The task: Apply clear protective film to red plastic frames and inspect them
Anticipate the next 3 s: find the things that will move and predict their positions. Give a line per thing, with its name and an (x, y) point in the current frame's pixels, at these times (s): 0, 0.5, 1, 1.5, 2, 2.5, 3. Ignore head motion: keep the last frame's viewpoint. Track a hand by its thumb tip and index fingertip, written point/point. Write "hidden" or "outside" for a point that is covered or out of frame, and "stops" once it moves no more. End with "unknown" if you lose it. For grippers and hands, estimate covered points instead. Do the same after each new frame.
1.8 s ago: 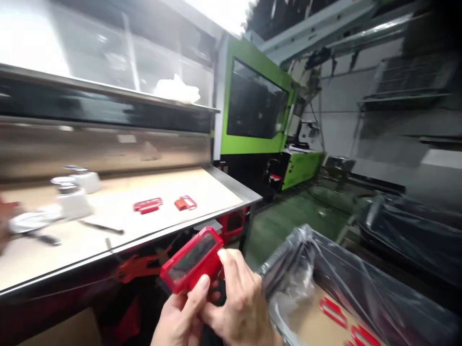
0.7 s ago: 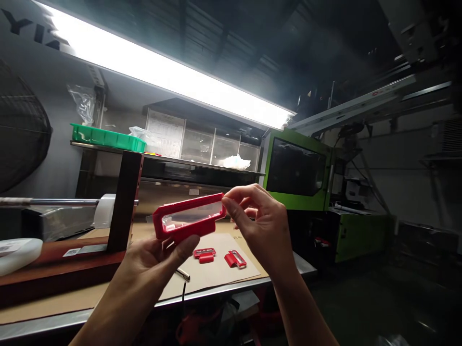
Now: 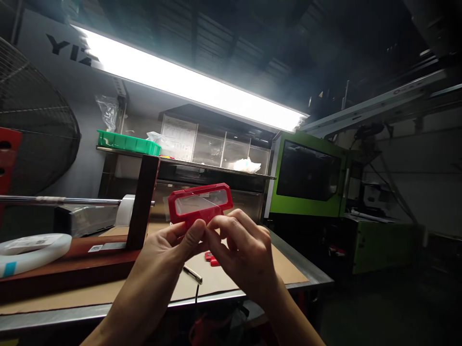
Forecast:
red plastic frame with clear window: (201, 205) (182, 197) (179, 197) (177, 197) (201, 150) (206, 135) (202, 135)
left hand: (209, 221)/(215, 221) (190, 214)/(192, 217) (183, 212)/(188, 215) (182, 213)/(183, 220) (207, 171)/(204, 184) (211, 156)/(210, 166) (204, 158)/(206, 163)
right hand: (210, 229)/(209, 232) (235, 180)/(224, 187) (212, 177)/(211, 195) (205, 173)/(206, 188) (207, 169)/(210, 172) (208, 157)/(210, 156) (204, 163)/(209, 164)

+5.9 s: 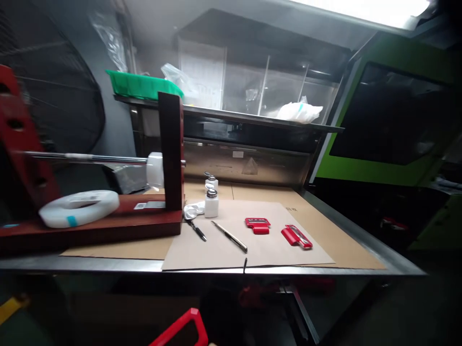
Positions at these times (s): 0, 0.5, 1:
white wiping cloth: (193, 210) (182, 211) (180, 193)

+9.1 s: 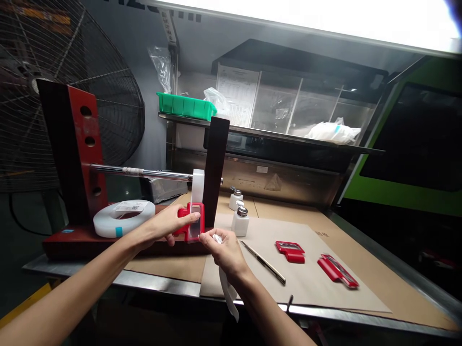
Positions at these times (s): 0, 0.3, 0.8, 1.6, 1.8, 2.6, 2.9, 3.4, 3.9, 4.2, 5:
red plastic frame with clear window: (193, 222) (193, 222) (193, 222) (193, 223) (192, 221) (189, 225) (183, 233) (208, 239) (191, 228) (182, 220) (184, 219)
white wiping cloth: (227, 286) (229, 288) (243, 258) hidden hidden (251, 210) (254, 227) (260, 271) (239, 257) (230, 251) (219, 248)
slim metal utility knife: (263, 262) (263, 262) (263, 262) (254, 247) (239, 220) (206, 203) (239, 226) (252, 237) (280, 260) stops
left hand: (202, 214)/(191, 218) (203, 216)/(194, 216) (204, 216)/(193, 218) (201, 210)/(188, 219) (198, 204)/(186, 218) (197, 206)/(189, 219) (193, 211)/(181, 226) (201, 234)/(194, 240) (185, 215)/(179, 216) (171, 208)/(170, 206) (173, 208)/(173, 206)
right hand: (199, 233)/(204, 243) (199, 235)/(204, 244) (203, 243)/(197, 231) (259, 252)/(262, 253) (247, 227)/(246, 225) (223, 204)/(217, 207) (251, 232)/(250, 236) (224, 230)/(219, 234) (196, 239)/(194, 240) (204, 202)/(202, 211) (198, 201)/(200, 206)

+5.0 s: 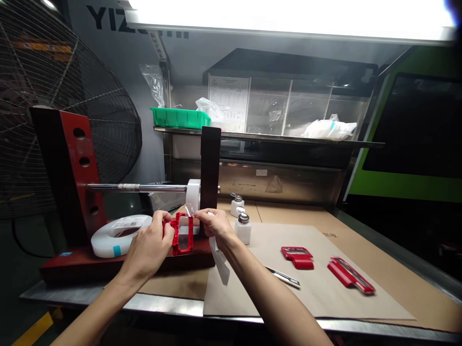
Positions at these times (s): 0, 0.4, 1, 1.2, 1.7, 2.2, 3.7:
white wiping cloth: (219, 261) (226, 297) (227, 312) (228, 314) (236, 302) (245, 251) (253, 220)
slim metal utility knife: (282, 276) (282, 276) (282, 276) (282, 276) (282, 276) (282, 276) (205, 215)
left hand: (169, 223)/(170, 220) (174, 220)/(173, 222) (192, 224)/(176, 221) (192, 225)/(177, 222) (192, 224)/(176, 221) (177, 220)/(176, 221) (189, 219)/(177, 230)
right hand: (195, 212)/(198, 217) (194, 236)/(199, 243) (196, 253)/(201, 261) (196, 254)/(201, 261) (198, 262)/(187, 254) (203, 252)/(191, 219) (220, 213)/(213, 215)

